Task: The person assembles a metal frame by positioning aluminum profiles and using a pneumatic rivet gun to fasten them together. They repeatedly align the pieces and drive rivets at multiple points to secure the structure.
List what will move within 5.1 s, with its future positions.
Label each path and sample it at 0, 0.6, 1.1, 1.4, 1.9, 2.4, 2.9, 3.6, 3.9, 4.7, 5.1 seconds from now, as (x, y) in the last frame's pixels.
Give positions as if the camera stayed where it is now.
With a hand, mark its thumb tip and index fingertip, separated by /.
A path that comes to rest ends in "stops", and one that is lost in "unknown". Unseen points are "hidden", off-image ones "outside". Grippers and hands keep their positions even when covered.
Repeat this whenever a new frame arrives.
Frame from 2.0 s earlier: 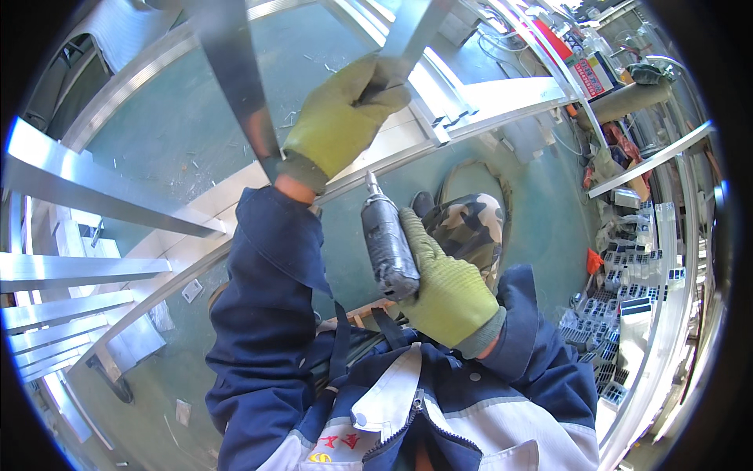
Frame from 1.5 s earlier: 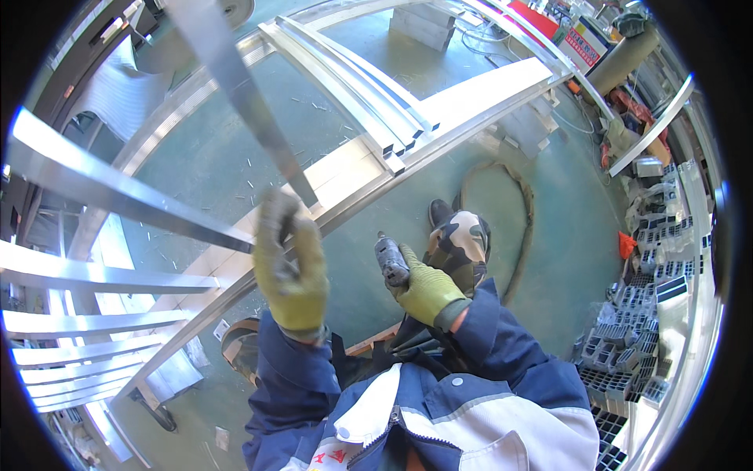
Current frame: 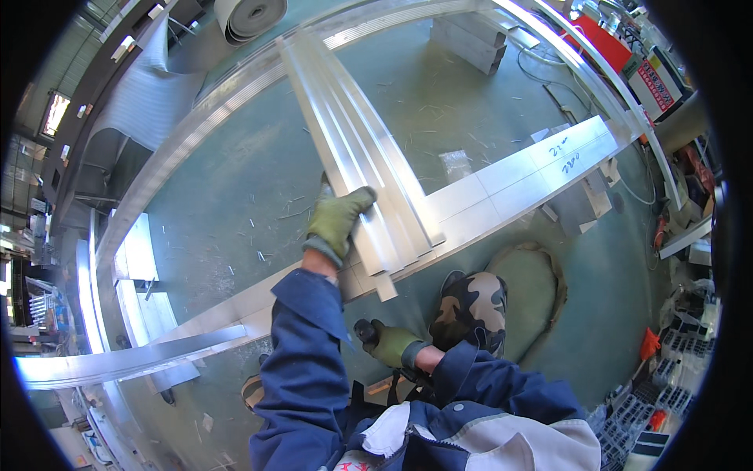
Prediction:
handheld welding gun: (368, 333) (371, 327) (373, 322) (381, 317) stops
square aluminum tube: (318, 127) (347, 138) (211, 227) (181, 281) (177, 275) (199, 260) (226, 250) (244, 262) (251, 264) (257, 264) (257, 265)
left hand: (372, 191)/(351, 175) (377, 164)/(375, 166) (248, 269)/(256, 244) (245, 337)/(236, 298) (243, 323)/(227, 290) (257, 305)/(237, 269) (287, 296)/(274, 272) stops
right hand: (366, 344)/(373, 329) (368, 338)/(376, 327) (368, 336)/(373, 330) (376, 333)/(381, 328) stops

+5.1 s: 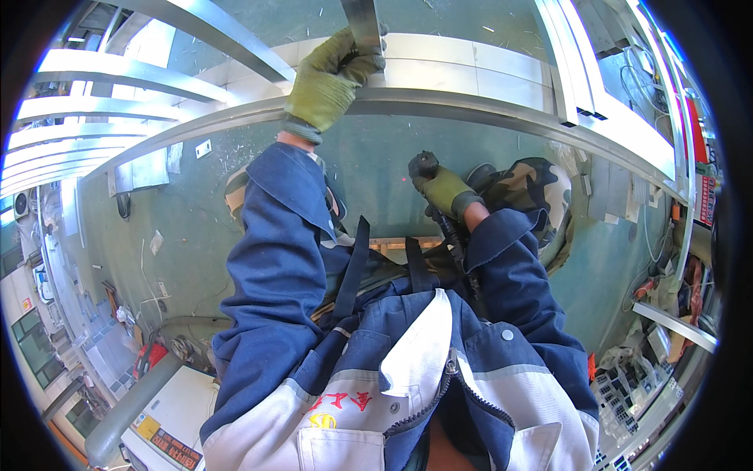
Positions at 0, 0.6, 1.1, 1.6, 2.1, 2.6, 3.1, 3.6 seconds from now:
handheld welding gun: (424, 167) (425, 167) (425, 168) (425, 168) (442, 169) (532, 138) (503, 106) (494, 97)
square aluminum tube: (361, 18) (362, 18) (371, 20) (369, 21) (357, 4) outside outside outside
right hand: (414, 178)/(418, 179) (414, 178)/(417, 179) (416, 181)/(420, 178) (415, 180)/(420, 181) (438, 183)/(433, 178) (546, 172)/(515, 152) (514, 122)/(479, 131) (497, 117)/(466, 117)

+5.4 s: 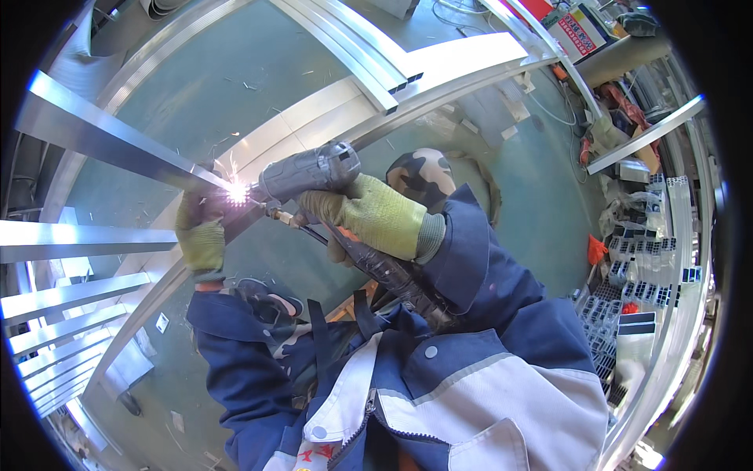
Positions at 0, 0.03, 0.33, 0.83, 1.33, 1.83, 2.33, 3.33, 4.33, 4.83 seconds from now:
handheld welding gun: (308, 174) (316, 170) (332, 170) (338, 176) (285, 254) (242, 274) (237, 273) (233, 274) (241, 282) (298, 272)
square aluminum tube: (112, 139) (114, 132) (141, 117) (175, 119) (172, 103) (208, 60) (219, 44) (226, 41) (207, 50) (188, 58)
left hand: (223, 198)/(212, 176) (225, 195)/(213, 173) (232, 187)/(221, 163) (230, 184)/(221, 164) (164, 109)/(162, 72) (207, 122)/(207, 99) (205, 117)/(206, 101) (198, 114)/(213, 96) (191, 113)/(204, 101) (200, 118)/(205, 91)
right hand: (316, 203)/(311, 206) (320, 202)/(316, 205) (334, 197)/(327, 200) (350, 202)/(340, 198) (304, 297)/(287, 236) (277, 314)/(249, 232) (267, 306)/(248, 236) (262, 308)/(248, 234) (270, 313)/(257, 243) (323, 304)/(317, 237)

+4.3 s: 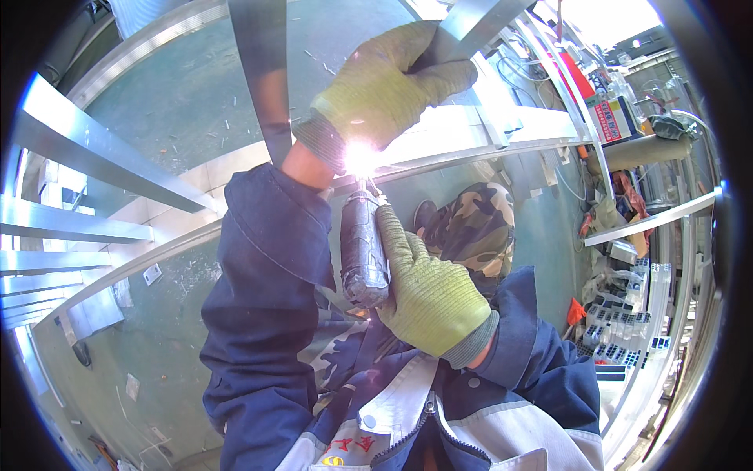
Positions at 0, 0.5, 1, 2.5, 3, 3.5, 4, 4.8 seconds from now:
handheld welding gun: (364, 247) (422, 253) (424, 229) (454, 227) stops
square aluminum tube: (474, 75) (474, 75) (474, 75) (474, 75) (458, 60) (473, 44) (531, 26) (534, 46)
square aluminum tube: hidden hidden (607, 85) (560, 79) (561, 69) (615, 64) (545, 43) (538, 42)
left hand: (472, 76)/(453, 70) (448, 80)/(443, 60) (383, 133)/(350, 81) (427, 106)/(413, 90) (446, 101)/(420, 92) (460, 75)/(449, 73) (516, 64)/(501, 44) (521, 102)/(505, 70)
right hand: (385, 287)/(395, 212) (431, 288)/(440, 226) (417, 244)/(421, 223) (567, 128)/(574, 126) (571, 130)/(575, 129) (573, 108)/(563, 104) (492, 109)/(480, 98) (462, 148)/(452, 129)

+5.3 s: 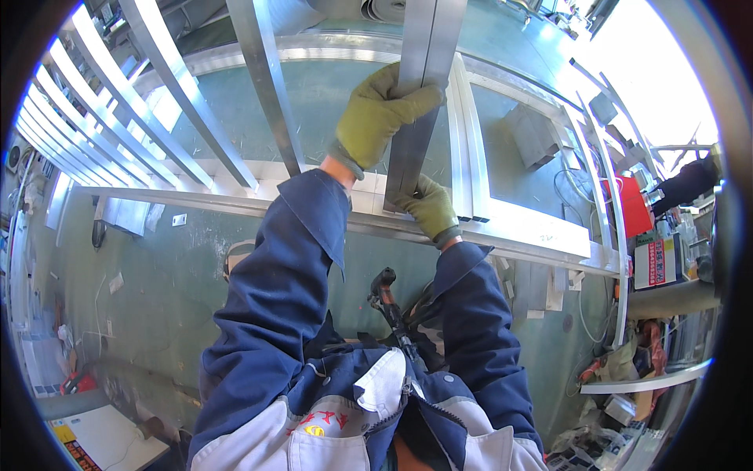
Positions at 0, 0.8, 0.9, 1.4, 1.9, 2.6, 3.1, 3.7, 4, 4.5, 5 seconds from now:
square aluminum tube: (414, 59) (432, 9) outside outside outside outside outside (337, 10) (337, 20) (349, 72) (349, 72)
square aluminum tube: (440, 59) (453, 25) outside outside outside outside outside (608, 140) (594, 167) (581, 176) (600, 184)
left hand: (431, 97)/(432, 77) (429, 127)/(428, 110) (421, 132)/(421, 113) (422, 128)/(422, 107) (421, 127)/(423, 109) (422, 126)/(423, 111) (401, 127)/(406, 117) (396, 114)/(399, 94) (396, 110)/(394, 91) (381, 111)/(372, 91) (392, 110)/(383, 88)
right hand: (390, 195)/(394, 179) (386, 200)/(392, 184) (380, 203)/(382, 189) (380, 200)/(380, 186) (381, 199)/(380, 186) (380, 199)/(380, 186) (382, 197)/(384, 190) (583, 227)/(587, 231) (590, 230)/(597, 236) (588, 237)/(596, 235) (604, 242)/(608, 245)

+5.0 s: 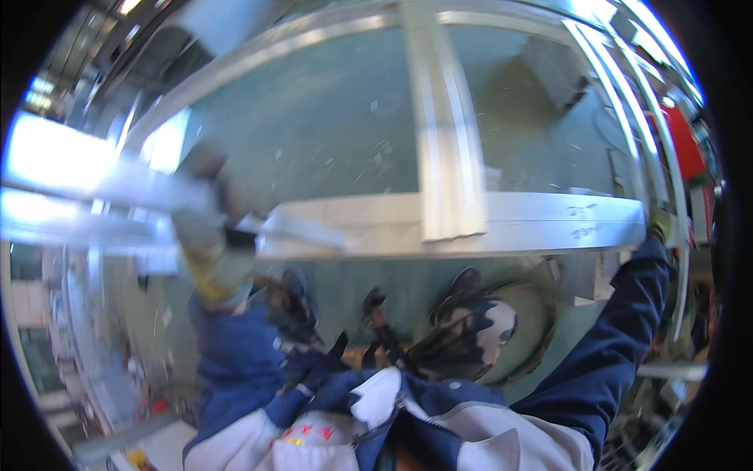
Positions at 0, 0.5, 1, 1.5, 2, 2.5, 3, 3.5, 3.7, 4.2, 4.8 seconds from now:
square aluminum tube: (129, 188) (216, 159) (290, 122) (294, 143) (309, 153) (315, 153) (317, 154) (315, 158) (312, 161) (280, 194) (311, 175)
square aluminum tube: (618, 118) (579, 109) stops
left hand: (168, 229)/(208, 146) (248, 194)/(266, 145) (275, 200)/(282, 167) (268, 210)/(269, 175) (272, 215)/(278, 182) stops
right hand: (636, 190)/(641, 192) (373, 252)/(375, 203) (329, 234)/(322, 215) (323, 236)/(317, 216) stops

